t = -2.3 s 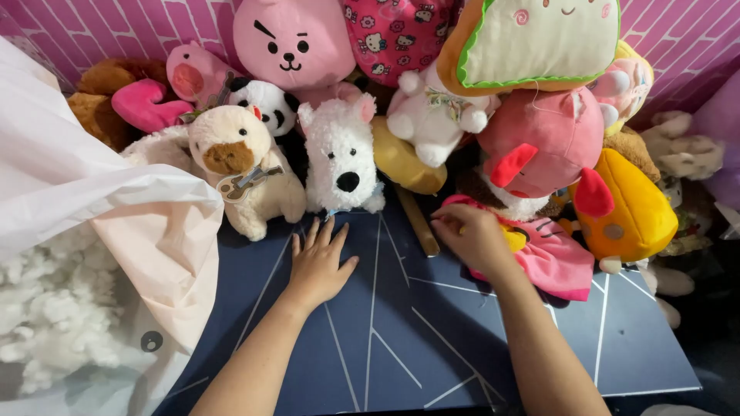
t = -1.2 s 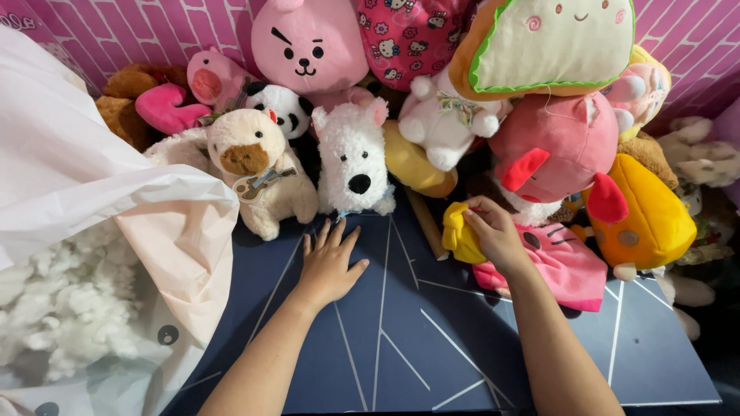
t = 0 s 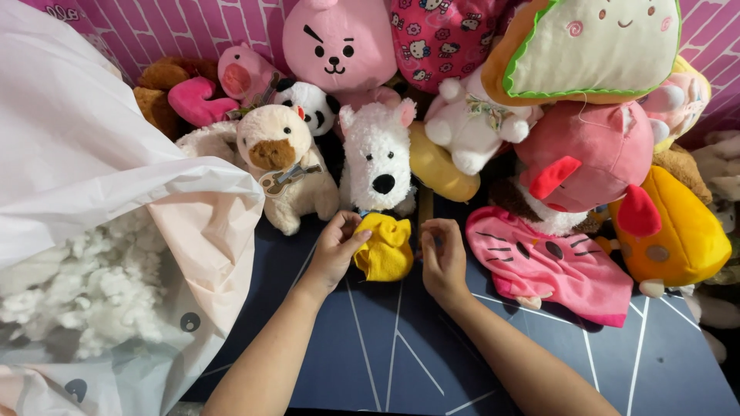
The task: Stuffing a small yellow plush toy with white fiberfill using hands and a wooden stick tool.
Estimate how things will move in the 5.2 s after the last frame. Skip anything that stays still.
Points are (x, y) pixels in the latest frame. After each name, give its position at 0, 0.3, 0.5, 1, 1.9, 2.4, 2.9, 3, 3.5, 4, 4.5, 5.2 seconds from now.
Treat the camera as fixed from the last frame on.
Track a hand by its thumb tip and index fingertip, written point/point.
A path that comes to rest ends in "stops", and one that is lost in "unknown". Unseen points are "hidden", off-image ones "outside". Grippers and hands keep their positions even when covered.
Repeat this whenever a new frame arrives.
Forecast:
left hand: (370, 230)/(363, 224) (377, 232)/(367, 217) (390, 251)/(376, 220) (382, 245)/(369, 245) (372, 256)/(365, 248) (379, 255)/(375, 250) (384, 258)/(370, 263) (386, 257)/(369, 265) (390, 262)/(372, 265) (380, 247)/(365, 257) (350, 268)/(343, 282) (151, 315)/(115, 289)
right hand: (429, 234)/(426, 228) (380, 266)/(394, 248) (389, 255)/(397, 246) (414, 241)/(410, 235) (404, 243)/(401, 247) (391, 265)/(388, 260) (390, 261)/(396, 257) (392, 261)/(399, 256) (419, 251)/(409, 257) (437, 221)/(423, 242) (439, 219)/(434, 228) (435, 222)/(430, 234)

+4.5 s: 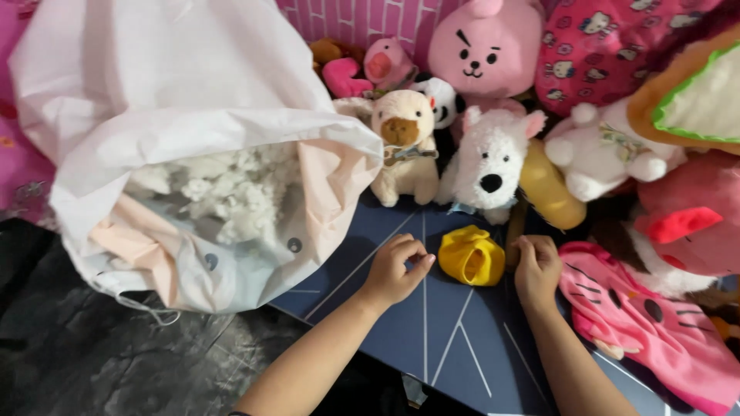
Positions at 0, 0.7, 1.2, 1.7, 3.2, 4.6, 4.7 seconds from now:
white fiberfill tuft: hidden hidden hidden hidden (491, 269) (509, 260) (509, 259)
white fiberfill clump: hidden hidden (231, 205) (255, 216) (457, 245) (420, 222) (423, 223)
left hand: (433, 254)/(422, 265) (260, 244)/(241, 215) (245, 201)/(241, 208) (263, 208)/(261, 208) (442, 254)/(456, 229) (420, 235)/(417, 206) (423, 233)/(421, 204)
right hand: (524, 240)/(516, 247) (520, 241)/(511, 251) (518, 243)/(510, 253) (517, 244)/(509, 253) (483, 270)/(486, 257) (511, 255)/(515, 254) (513, 256)/(514, 249)

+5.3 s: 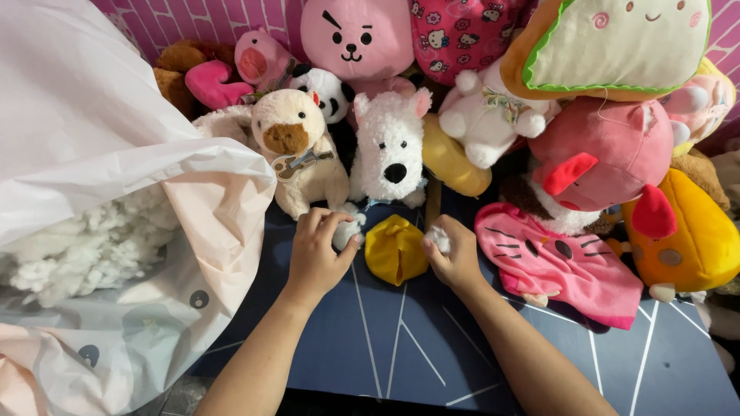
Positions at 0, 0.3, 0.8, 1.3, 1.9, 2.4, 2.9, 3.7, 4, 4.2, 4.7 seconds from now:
small yellow plush toy shell: (395, 250) (395, 250) (400, 250) (396, 247) (393, 234) (389, 231) (389, 230) (392, 224) (391, 226) stops
white fiberfill tuft: (437, 239) (438, 229) (444, 235) (439, 232) (393, 254) (394, 263) (395, 259) (392, 236) stops
left hand: (354, 237)/(350, 222) (357, 235)/(354, 233) (400, 265)/(374, 274) (382, 248)/(377, 248) (382, 250)/(384, 253) (384, 251)/(386, 252) (385, 254)/(387, 255) (384, 249)/(383, 247) (386, 249)/(385, 249) (385, 251)/(384, 251) (388, 246)/(386, 244)
right hand: (422, 237)/(429, 237) (438, 218)/(435, 248) (428, 223)/(430, 216) (439, 235)/(434, 211) (394, 257)/(394, 252) (404, 257)/(387, 248) (393, 250)/(399, 241) (395, 257)/(386, 247) (402, 245)/(409, 227) (401, 249)/(403, 239) (387, 267)/(392, 251)

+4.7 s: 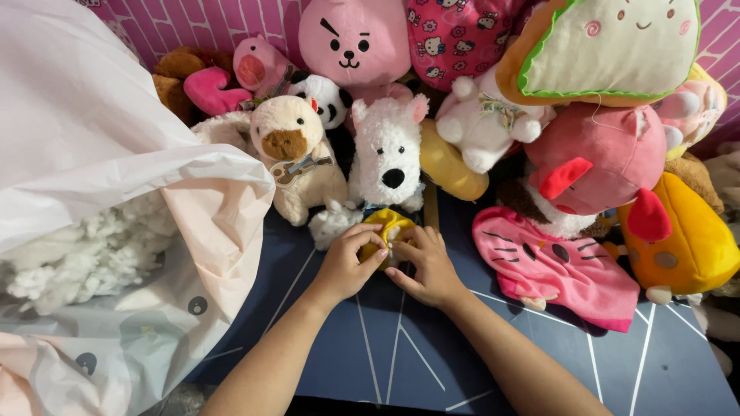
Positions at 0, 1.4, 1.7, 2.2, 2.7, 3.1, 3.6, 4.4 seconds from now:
white fiberfill clump: (333, 223) (333, 223) (333, 223) (333, 223) (333, 223) (335, 218) (341, 214) (392, 243)
left hand: (387, 250)/(385, 248) (395, 259)/(392, 257) (392, 254)/(389, 254) (387, 247)/(386, 249) (387, 248)/(383, 248) (351, 224)/(350, 224) (340, 230)/(318, 193) (360, 241)/(368, 237)
right hand: (386, 271)/(391, 255) (392, 261)/(391, 264) (395, 257)/(393, 258) (381, 284)/(387, 268) (377, 271)/(394, 258) (403, 254)/(400, 253) (412, 245)/(410, 242) (409, 252)/(410, 236)

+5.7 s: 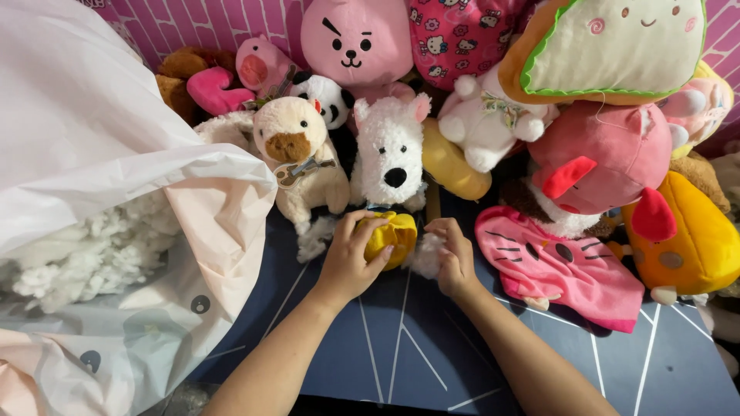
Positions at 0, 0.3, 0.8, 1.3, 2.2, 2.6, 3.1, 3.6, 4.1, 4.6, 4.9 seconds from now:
small yellow plush toy shell: (391, 238) (386, 239) (380, 241) (384, 241) (390, 252) (390, 241) (396, 245) (403, 237) (373, 232) stops
brown wooden stick: (432, 206) (432, 206) (432, 206) (432, 206) (432, 206) (432, 206) (432, 206) (432, 206) (448, 219) (502, 237) (484, 231)
white fiberfill clump: (427, 254) (418, 237) (399, 226) (406, 231) (400, 235) (398, 237) (398, 240) hidden hidden hidden hidden
left hand: (391, 246)/(387, 222) (388, 249)/(386, 226) (387, 255)/(383, 227) (386, 238)/(382, 229) (391, 244)/(407, 236) (373, 232)/(387, 215) (391, 242)/(403, 227) (372, 232)/(387, 219) (390, 253)/(375, 210) (384, 251)/(373, 214) (384, 249)/(375, 215)
right hand: (441, 246)/(428, 223) (428, 236)/(440, 223) (395, 243)/(404, 238) (411, 235)/(421, 202) (393, 257)/(392, 257) (393, 253)/(414, 223) (399, 248)/(400, 246) (412, 268)/(403, 239) (447, 252)/(463, 236) (523, 229)/(532, 220) (471, 229)/(482, 227)

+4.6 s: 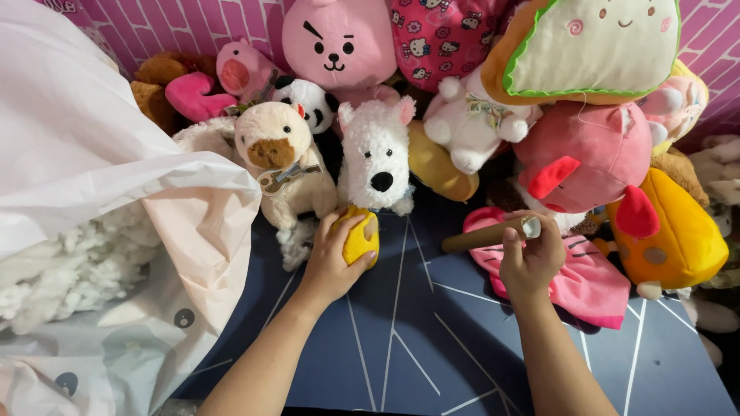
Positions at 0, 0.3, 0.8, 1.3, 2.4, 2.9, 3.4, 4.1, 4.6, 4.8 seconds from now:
small yellow plush toy shell: (360, 237) (360, 237) (356, 238) (360, 241) (370, 249) (375, 236) (373, 234) (364, 226) (370, 235) (368, 230)
brown wooden stick: (490, 236) (473, 230) (433, 216) (422, 241) (428, 253) (433, 250) (433, 255) (435, 249) (417, 264) (423, 261)
left hand: (374, 253)/(362, 216) (374, 251)/(364, 217) (352, 229)/(343, 219) (353, 230)/(351, 230) (367, 240)/(369, 239) (387, 261)/(382, 231) (380, 259)/(369, 217) (371, 252)/(355, 247) (383, 262)/(377, 267) (369, 242)/(359, 250)
right hand: (511, 226)/(520, 218) (461, 228)/(471, 226) (463, 241)/(456, 228) (446, 253)/(447, 231) (443, 250)/(451, 244) (430, 251)/(444, 243) (443, 257)/(456, 251) (457, 247)/(466, 244) (405, 267)/(418, 257) (419, 271)/(435, 261)

